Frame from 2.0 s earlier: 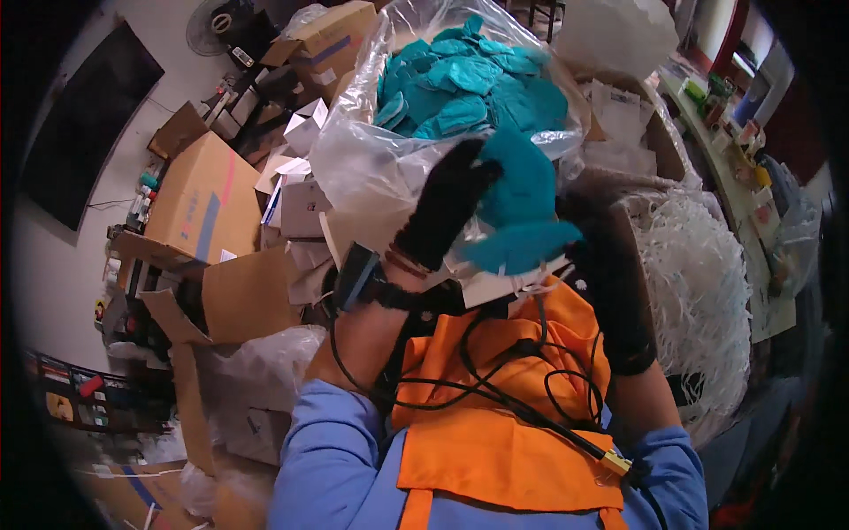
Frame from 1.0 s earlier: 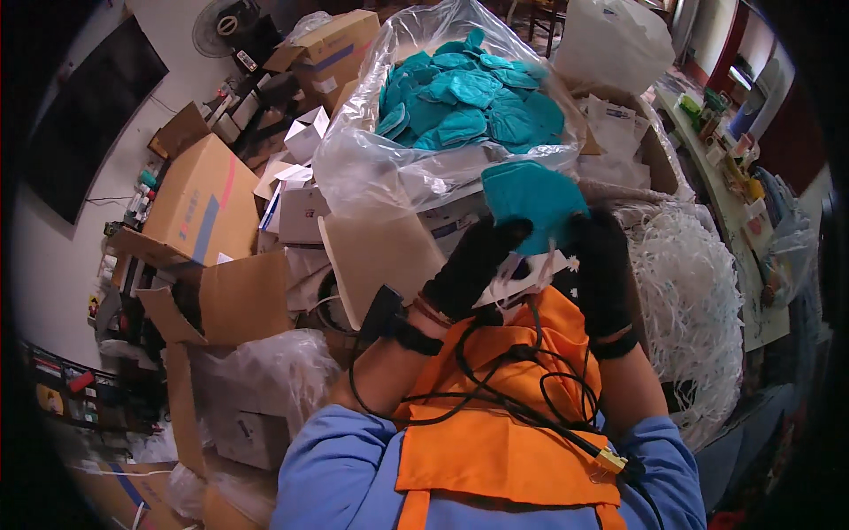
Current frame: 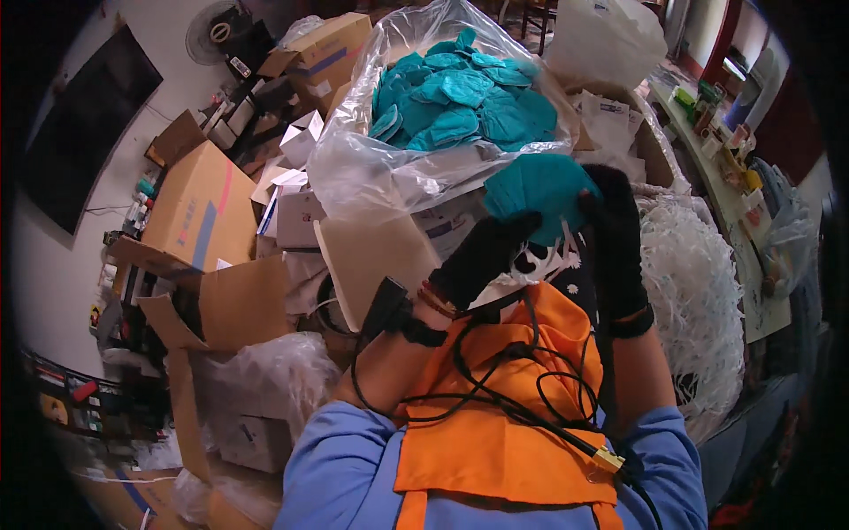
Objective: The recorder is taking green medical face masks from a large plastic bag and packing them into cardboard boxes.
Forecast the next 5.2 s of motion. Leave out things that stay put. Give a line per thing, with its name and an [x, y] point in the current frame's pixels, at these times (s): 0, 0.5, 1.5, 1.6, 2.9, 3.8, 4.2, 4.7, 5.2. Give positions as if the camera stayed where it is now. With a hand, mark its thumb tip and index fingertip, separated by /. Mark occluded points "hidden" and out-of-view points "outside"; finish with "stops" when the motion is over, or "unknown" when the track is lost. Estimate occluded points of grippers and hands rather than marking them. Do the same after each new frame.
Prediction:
small stack of teal face masks: [541, 191] [525, 191] [592, 242] [586, 242] [533, 255] [518, 120] stops
bunch of white elastic mask straps: [547, 258] [535, 271] [541, 351] [538, 353] [564, 264] [586, 255] [580, 252] [592, 238] [600, 249]
left hand: [527, 240]/[537, 223] [523, 239]/[528, 228] [545, 233]/[580, 243] [541, 238]/[577, 249] [536, 288]/[536, 269] [527, 181]/[542, 162] [553, 276]/[570, 253] [585, 268]/[591, 268] [584, 299]/[592, 299]
right hand: [588, 190]/[582, 183] [526, 249]/[527, 235] [584, 242]/[572, 220] [580, 243]/[568, 223] [577, 246]/[571, 224] [598, 240]/[585, 232] [622, 184]/[599, 178] [620, 180]/[596, 175] [618, 190]/[604, 172]

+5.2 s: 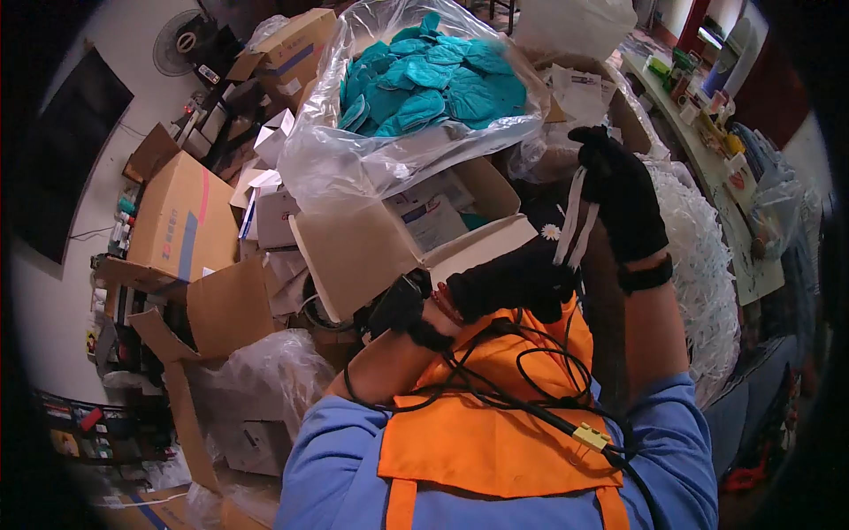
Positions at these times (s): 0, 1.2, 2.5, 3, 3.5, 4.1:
bunch of white elastic mask straps: [577, 219] [575, 231] [538, 253] [534, 277] [529, 284] [543, 307]
left hand: [566, 270]/[575, 270] [556, 255]/[570, 264] [550, 285]/[557, 287] [527, 302]/[533, 303] [518, 312]/[530, 304] [522, 324]/[536, 321]
right hand: [591, 157]/[575, 141] [599, 157]/[582, 145] [559, 258]/[549, 248] [573, 250]/[572, 218] [523, 297]/[509, 279] [538, 307]/[525, 306]

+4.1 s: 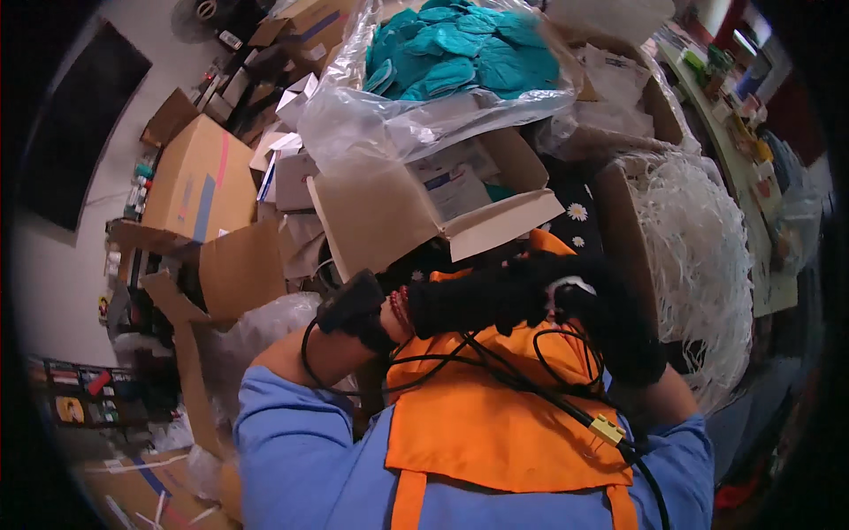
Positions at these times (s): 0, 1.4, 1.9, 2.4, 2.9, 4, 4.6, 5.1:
white printed mask pouch: [454, 188] [454, 188] [454, 188] [477, 181] [499, 173] [532, 158] [519, 179] [554, 155]
left hand: [544, 305]/[558, 302] [317, 212]/[317, 209] [451, 166]/[458, 155] [491, 184]/[492, 174] [486, 171]/[489, 159] [483, 178]/[485, 158] [480, 182]/[466, 144] [496, 181]/[495, 171]
right hand: [562, 288]/[549, 286] [756, 185]/[758, 168] [757, 195]/[761, 179] [576, 171]/[564, 159] [529, 167]/[527, 148] [569, 185]/[569, 163] [557, 185]/[554, 177] [593, 168]/[591, 149]

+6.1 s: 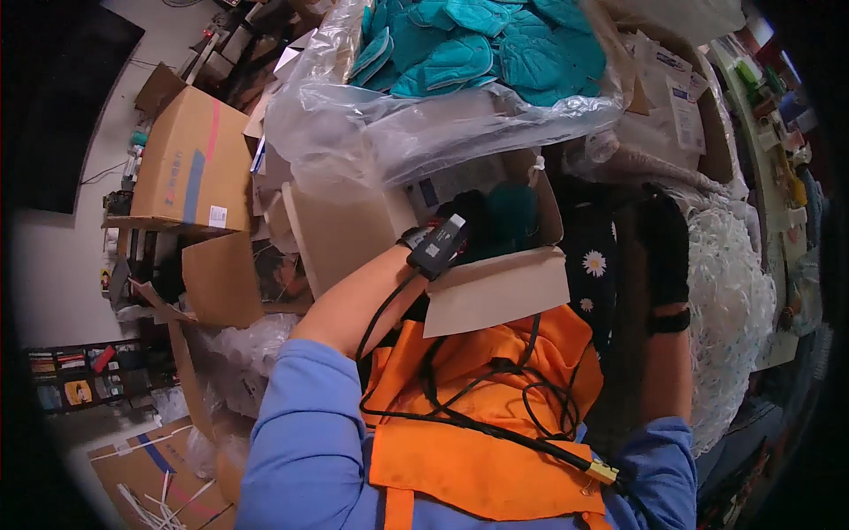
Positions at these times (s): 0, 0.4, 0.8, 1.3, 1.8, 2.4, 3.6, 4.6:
pair of teal face masks: [509, 216] [524, 219] [525, 219] [485, 252] [385, 277] [520, 385] [547, 241] [530, 293]
bunch of white elastic mask straps: [536, 170] [536, 170] [536, 170] [503, 227] [423, 264] [526, 334] [505, 295] [593, 251]
left hand: [501, 207]/[495, 198] [512, 211]/[510, 210] [502, 214]/[504, 214] [452, 193]/[469, 164] [395, 178]/[388, 133] [488, 200]/[502, 167] [524, 222]/[534, 194] [545, 316]/[553, 299]
right hand: [644, 211]/[644, 188] [592, 237]/[591, 206] [589, 254]/[589, 229] [571, 221]/[569, 193] [735, 230]/[736, 198] [597, 274]/[600, 231] [591, 241]/[596, 205] [647, 223]/[644, 194]

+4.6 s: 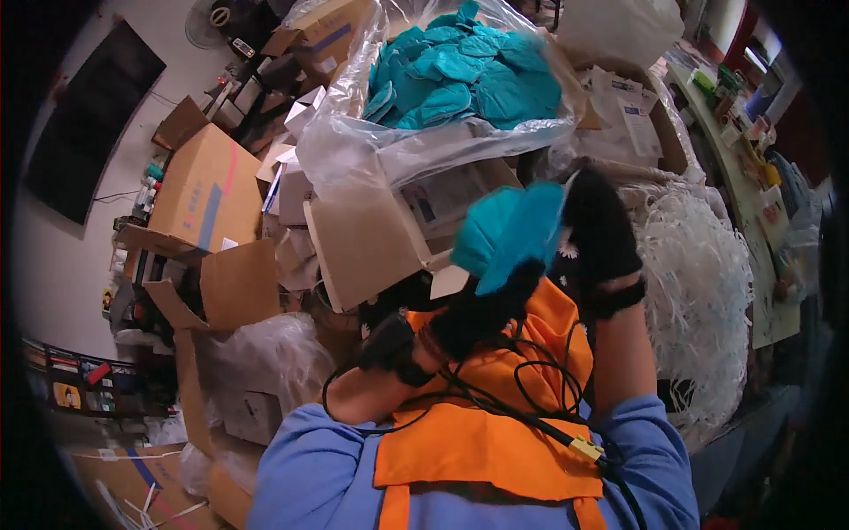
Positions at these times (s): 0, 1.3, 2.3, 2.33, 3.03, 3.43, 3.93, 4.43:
pair of teal face masks: [509, 232] [544, 216] [507, 91] stops
bunch of white elastic mask straps: [565, 232] [494, 286] [460, 203] [467, 206] [512, 186] [513, 186] [522, 191] [524, 195]
left hand: [529, 271]/[534, 263] [482, 250]/[494, 228] [431, 173]/[442, 146] [436, 174]/[447, 144] [503, 219]/[510, 182] [511, 232]/[523, 187] [492, 210]/[516, 199] [501, 219]/[522, 203]
right hand: [599, 192]/[594, 173] [523, 248]/[529, 231] [452, 168]/[441, 142] [448, 171]/[439, 143] [522, 125]/[504, 133] [523, 128]/[504, 137] [537, 132]/[516, 132] [531, 139]/[513, 136]

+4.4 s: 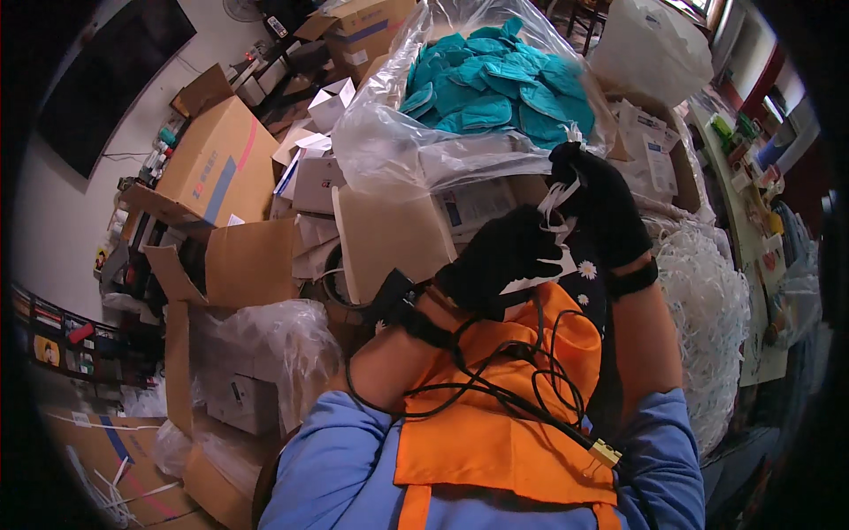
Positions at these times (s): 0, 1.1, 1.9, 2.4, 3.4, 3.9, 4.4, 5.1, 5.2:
bunch of white elastic mask straps: [558, 212] [568, 223] [580, 239] [577, 233] [556, 252] [543, 266] [542, 278] [542, 294] [542, 296]
left hand: [538, 232]/[557, 220] [546, 272]/[547, 252] [549, 234]/[553, 222] [584, 277]/[580, 254] [533, 290]/[534, 251] [539, 288]/[546, 255] [508, 311]/[519, 285] [524, 315]/[534, 306] [520, 315]/[522, 311]
right hand: [575, 161]/[556, 156] [593, 193]/[586, 170] [614, 166]/[611, 140] [610, 170]/[607, 146] [614, 206]/[610, 189] [552, 234]/[557, 178] [533, 294]/[525, 275] [539, 305]/[535, 297] [542, 308]/[535, 297]

